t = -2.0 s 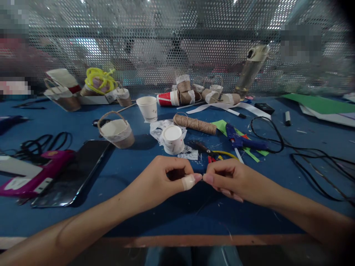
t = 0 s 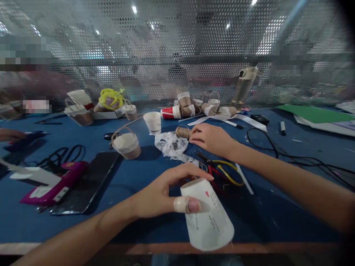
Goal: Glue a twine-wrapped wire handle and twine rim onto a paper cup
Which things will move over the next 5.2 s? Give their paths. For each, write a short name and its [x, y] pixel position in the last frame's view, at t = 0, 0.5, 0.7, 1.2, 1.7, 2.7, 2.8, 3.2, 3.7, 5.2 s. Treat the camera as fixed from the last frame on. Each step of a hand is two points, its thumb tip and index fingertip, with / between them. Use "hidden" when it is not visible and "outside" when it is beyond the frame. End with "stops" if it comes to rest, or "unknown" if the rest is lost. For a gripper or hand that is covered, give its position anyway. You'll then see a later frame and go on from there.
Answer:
white printed paper cup: [206, 214] [208, 212] [205, 200] [194, 158] [195, 164] [188, 151] [190, 153] [190, 152] [194, 160] [197, 173]
roll of jute twine: [185, 133] [195, 130] [195, 130] [194, 119] stops
left hand: [204, 209]/[213, 182] [203, 209]/[206, 180] [196, 200]/[195, 172] [185, 171]/[192, 144] [191, 170]/[196, 153] [176, 147]/[189, 150] [177, 149]/[191, 152] [175, 150]/[191, 149] [185, 155]/[199, 153] [198, 198]/[199, 157]
right hand: [193, 142]/[191, 142] [188, 117]/[188, 118] [194, 93]/[192, 95] [220, 171]/[219, 171] [220, 186]/[220, 186] [225, 186]/[211, 186] [230, 177]/[221, 178] [234, 211]/[216, 214] [227, 175]/[225, 173] unknown

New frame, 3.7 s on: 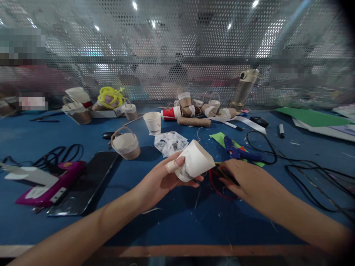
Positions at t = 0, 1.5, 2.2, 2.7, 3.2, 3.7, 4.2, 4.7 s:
white printed paper cup: [194, 162] [197, 175] [206, 186] [208, 191] [209, 197] [209, 203] [204, 188] [187, 153]
red and yellow handled scissors: [216, 171] hidden [223, 174] [225, 176] [225, 179] [225, 181] [232, 163] [229, 162]
left hand: [185, 157]/[199, 156] [199, 201]/[199, 159] [207, 212]/[208, 169] [206, 222]/[214, 172] [206, 229]/[217, 179] [202, 235]/[217, 191] [201, 213]/[208, 170] [184, 159]/[181, 145]

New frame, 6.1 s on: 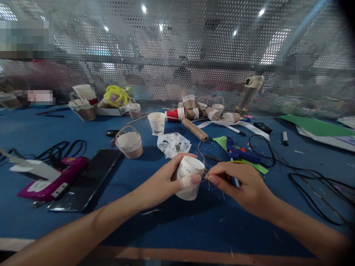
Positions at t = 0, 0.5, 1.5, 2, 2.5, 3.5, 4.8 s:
white printed paper cup: [189, 177] [191, 182] [195, 190] [196, 191] [194, 184] [190, 177] [186, 167]
blue hot glue gun: [243, 154] [243, 154] [239, 148] [254, 124] [262, 148] [252, 196] [244, 190]
left hand: [201, 176]/[198, 160] [205, 181]/[200, 164] [210, 193]/[206, 174] [209, 196]/[204, 177] [207, 184]/[200, 171] [203, 177]/[195, 163] [196, 172]/[186, 156]
right hand: [209, 180]/[207, 184] [206, 187]/[205, 191] [242, 155]/[242, 147] [255, 137]/[260, 126] [243, 152]/[245, 154] [235, 188]/[247, 194] [237, 179]/[242, 185]

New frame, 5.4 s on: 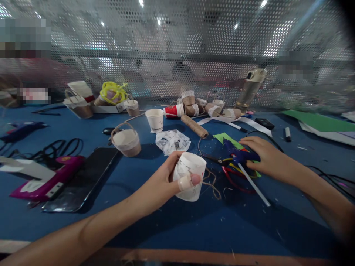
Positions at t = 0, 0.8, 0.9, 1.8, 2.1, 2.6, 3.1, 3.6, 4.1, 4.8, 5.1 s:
white printed paper cup: [190, 177] [189, 178] [190, 179] [191, 190] [192, 189] [191, 188] [193, 190] [192, 191] [192, 195] stops
left hand: [203, 176]/[195, 161] [201, 175]/[195, 157] [202, 175]/[195, 160] [203, 178]/[199, 172] [204, 179]/[199, 171] [203, 178]/[199, 170] [205, 181]/[200, 172] [202, 177]/[200, 172] [199, 175]/[205, 178] stops
right hand: [245, 158]/[237, 144] [208, 177]/[208, 180] [211, 177]/[211, 181] [211, 179]/[212, 181] [209, 183]/[211, 177] [201, 199]/[206, 176] [207, 185]/[206, 180] [208, 183]/[206, 180] [209, 179]/[207, 180] [205, 184]/[204, 181] [207, 184]/[204, 182]

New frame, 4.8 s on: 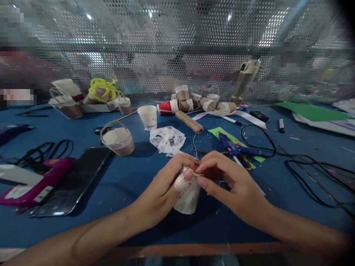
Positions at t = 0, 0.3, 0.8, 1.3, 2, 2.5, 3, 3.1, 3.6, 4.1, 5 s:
left hand: [191, 170]/[200, 174] [190, 171]/[200, 174] [192, 173]/[200, 177] [193, 174]/[200, 177] [193, 175]/[200, 177] [194, 178]/[201, 180] [193, 177]/[200, 180] [195, 178]/[200, 181] [194, 180]/[204, 184] [194, 177]/[201, 182] [188, 165]/[197, 169]
right hand: [199, 180]/[197, 177] [200, 179]/[197, 177] [200, 179]/[198, 179] [200, 178]/[198, 179] [198, 179]/[197, 179] [199, 181]/[197, 179] [198, 185]/[197, 181] [199, 184]/[197, 182] [199, 184]/[201, 184] [199, 183]/[195, 180] [225, 164]/[226, 188]

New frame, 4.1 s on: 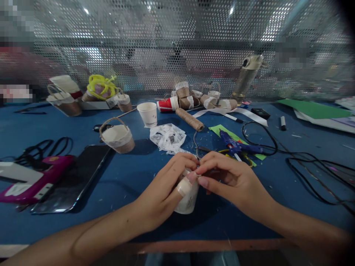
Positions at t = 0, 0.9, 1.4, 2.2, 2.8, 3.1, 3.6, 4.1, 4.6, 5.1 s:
left hand: [194, 174]/[202, 179] [188, 163]/[198, 166] [190, 162]/[198, 167] [187, 165]/[198, 172] [190, 170]/[199, 175] [190, 171]/[200, 176] [190, 172]/[200, 176] [187, 173]/[200, 176] [186, 170]/[199, 174] [192, 170]/[201, 175]
right hand: [199, 180]/[196, 177] [227, 162]/[227, 185] [209, 175]/[208, 177] [213, 171]/[214, 188] [207, 178]/[208, 182] [212, 167]/[213, 180] [211, 173]/[213, 188] [207, 182]/[207, 185] [208, 171]/[211, 177] [210, 173]/[216, 180]

